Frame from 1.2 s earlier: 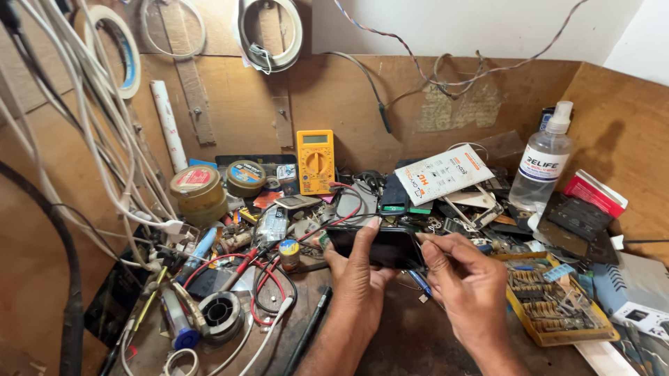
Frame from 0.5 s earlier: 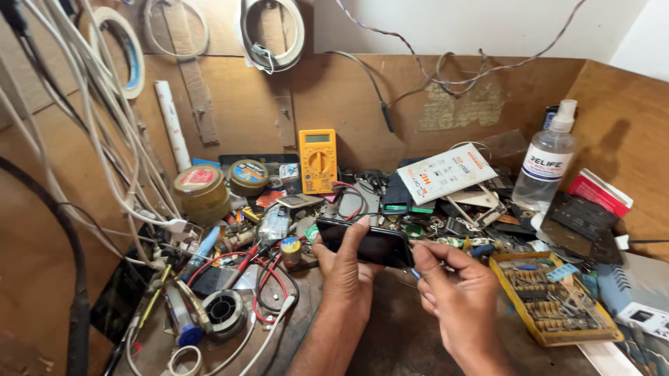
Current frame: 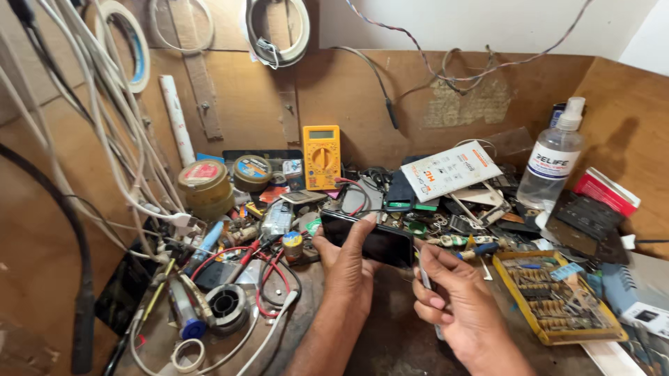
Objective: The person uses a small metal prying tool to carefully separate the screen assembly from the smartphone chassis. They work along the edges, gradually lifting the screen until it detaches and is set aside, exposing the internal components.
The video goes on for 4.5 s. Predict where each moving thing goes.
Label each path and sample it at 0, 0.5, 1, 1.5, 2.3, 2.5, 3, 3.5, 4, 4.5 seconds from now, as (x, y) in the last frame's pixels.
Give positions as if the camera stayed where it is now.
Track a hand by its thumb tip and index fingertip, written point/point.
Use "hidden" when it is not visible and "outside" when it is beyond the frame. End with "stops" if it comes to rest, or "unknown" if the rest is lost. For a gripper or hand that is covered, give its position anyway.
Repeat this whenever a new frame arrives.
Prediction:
black phone screen panel: (370, 241) (360, 237) (362, 238) (367, 242) (373, 243) (372, 242) (376, 245) (375, 233) (380, 230) (386, 223)
metal prying tool: (428, 287) (415, 248) (409, 263) hidden hidden hidden hidden (424, 272) (431, 280) (433, 275)
left hand: (370, 220)/(332, 214) (353, 215)/(327, 211) (357, 218)/(331, 212) (365, 223)/(330, 219) (374, 225)/(326, 223) (374, 224)/(326, 224) (373, 224)/(325, 224) (374, 223)/(337, 190) (379, 230)/(337, 187) (376, 235)/(358, 194)
right hand: (428, 252)/(409, 243) (416, 254)/(413, 234) (408, 250)/(404, 232) (416, 247)/(419, 230) (429, 243)/(420, 234) (427, 242)/(420, 235) (423, 238)/(424, 221) (426, 250)/(414, 244) (427, 254)/(413, 245) (435, 252)/(423, 249)

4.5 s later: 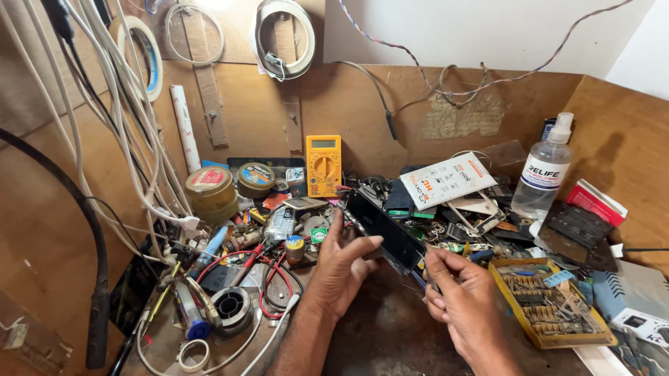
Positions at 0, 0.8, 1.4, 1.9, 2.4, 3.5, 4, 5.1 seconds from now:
smartphone chassis: (374, 244) (373, 259) (375, 262) (376, 268) (371, 265) (371, 255) (366, 257) (368, 260)
black phone screen panel: (385, 230) (413, 235) (410, 238) (435, 230) (469, 241) (452, 245) stops
metal prying tool: (430, 282) (448, 327) (467, 301) (483, 279) (467, 299) (446, 279) (408, 295) (445, 322)
left hand: (375, 241)/(358, 202) (334, 220)/(368, 214) (342, 227)/(373, 229) (370, 233)/(376, 233) (359, 240)/(356, 232) (373, 246)/(365, 229) (366, 243)/(361, 232) (365, 247)/(358, 235)
right hand: (432, 259)/(420, 256) (438, 254)/(437, 274) (425, 260)/(435, 264) (462, 257)/(459, 276) (481, 260)/(473, 268) (437, 280)/(443, 265) (411, 307)/(407, 286) (540, 225)/(601, 230)

